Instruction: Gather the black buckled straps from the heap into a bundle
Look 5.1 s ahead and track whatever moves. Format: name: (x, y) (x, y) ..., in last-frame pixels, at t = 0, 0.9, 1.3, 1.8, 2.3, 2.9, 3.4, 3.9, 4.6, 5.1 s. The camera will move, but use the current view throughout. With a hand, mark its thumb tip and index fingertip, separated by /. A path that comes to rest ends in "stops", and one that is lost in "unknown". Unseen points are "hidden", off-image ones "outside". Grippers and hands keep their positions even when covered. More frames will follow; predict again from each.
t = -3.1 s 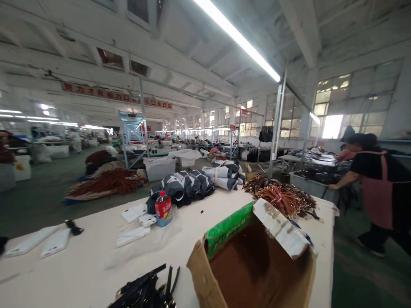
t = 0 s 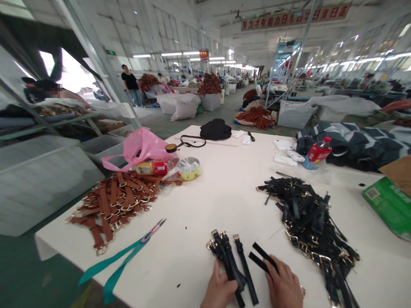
bundle of black buckled straps: hidden (227, 259) (227, 259) (229, 257) (228, 258) (232, 261) (231, 271) (219, 265) (228, 275) (236, 265)
black buckled strap: (246, 269) (246, 269) (243, 260) (242, 257) (241, 257) (243, 259) (245, 264) (250, 276) hidden hidden
black buckled strap: (265, 267) (265, 262) (270, 266) (270, 266) (270, 266) (270, 266) (270, 266) (268, 264) (252, 248) (248, 257)
black buckled strap: (270, 259) (271, 255) (277, 261) (277, 261) (277, 261) (277, 261) (277, 261) (275, 258) (285, 266) (274, 248)
right hand: (270, 276)/(265, 262) (269, 270)/(266, 256) (244, 279)/(246, 263) (243, 274)/(241, 259) (246, 274)/(242, 258) (250, 284)/(243, 259) (260, 299)/(246, 271) (281, 274)/(275, 270) (252, 245)/(255, 248) (273, 265)/(268, 255)

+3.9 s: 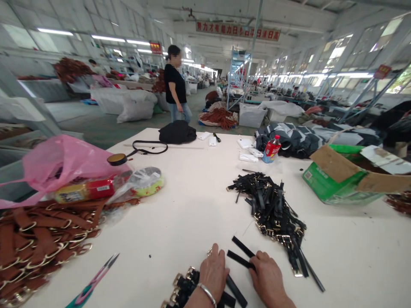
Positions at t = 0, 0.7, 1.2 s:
bundle of black buckled straps: (196, 289) (207, 296) (214, 281)
black buckled strap: (245, 263) (229, 252) (226, 263)
black buckled strap: (250, 254) (259, 261) (249, 246)
left hand: (223, 271)/(225, 257) (203, 266)/(205, 259) (209, 267)/(221, 264)
right hand: (257, 269)/(252, 267) (229, 252)/(232, 253) (249, 264)/(245, 255)

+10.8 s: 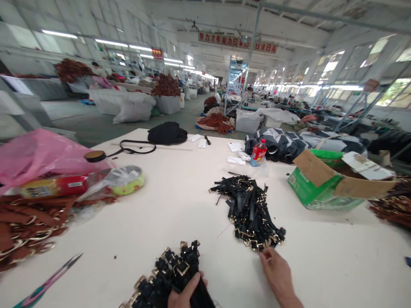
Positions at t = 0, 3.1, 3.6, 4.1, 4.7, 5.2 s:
bundle of black buckled straps: (175, 278) (230, 243) stops
black buckled strap: hidden hidden (272, 222) (276, 234) (229, 249) (224, 250)
left hand: (199, 270)/(195, 271) (213, 249)/(226, 245) (214, 273)/(219, 252) (241, 249)/(237, 236) (219, 240)/(221, 245) (212, 241)/(217, 246)
right hand: (258, 252)/(260, 257) (253, 240)/(250, 237) (268, 215)/(270, 221) (273, 240)/(270, 238) (270, 225)/(271, 221) (270, 230)/(270, 232)

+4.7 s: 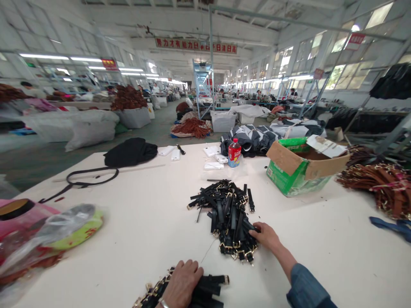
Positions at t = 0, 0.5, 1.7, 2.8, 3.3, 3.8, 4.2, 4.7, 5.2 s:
black buckled strap: (212, 280) (205, 284) hidden hidden hidden hidden hidden hidden hidden
black buckled strap: (250, 229) (255, 234) (199, 280) hidden hidden hidden hidden hidden hidden
black buckled strap: hidden hidden (256, 269) (196, 271) hidden hidden hidden hidden hidden
small bunch of black straps: hidden hidden hidden (250, 241) (254, 246) (246, 279) (208, 260) (199, 290) hidden
black buckled strap: hidden hidden hidden hidden hidden hidden (246, 244) (250, 253) (228, 270)
left hand: (198, 273)/(203, 277) (190, 278)/(197, 282) (195, 257)/(189, 258) (190, 276)/(203, 266) (192, 291)/(203, 267) (253, 299)/(250, 289) (210, 273)/(215, 271) outside/(202, 278) (228, 279)/(233, 280)
right hand: (254, 231)/(255, 226) (255, 236)/(256, 239) (259, 263)/(252, 263) (247, 249)/(247, 236) (253, 254)/(252, 250) outside/(242, 301) (239, 287)/(238, 272) (251, 277)/(253, 264) unknown

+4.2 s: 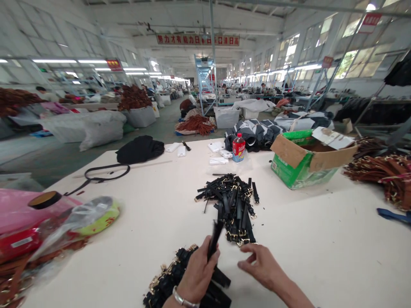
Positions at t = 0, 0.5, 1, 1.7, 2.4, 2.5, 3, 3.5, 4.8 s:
small bunch of black straps: (214, 242) (207, 268) hidden hidden hidden hidden hidden hidden hidden
black buckled strap: (249, 229) (253, 238) (233, 251) hidden hidden hidden hidden hidden hidden
pair of black buckled straps: hidden hidden hidden (239, 245) (241, 239) (240, 238) (238, 259) (226, 255) hidden
left hand: (216, 253)/(220, 251) (209, 286)/(209, 258) (233, 258)/(237, 260) (234, 245)/(224, 233) (206, 261)/(210, 259) (207, 264)/(211, 258) (232, 266)/(234, 265) (234, 277)/(232, 260) (214, 255)/(216, 237)
right hand: (243, 265)/(242, 254) (254, 259)/(256, 248) unknown

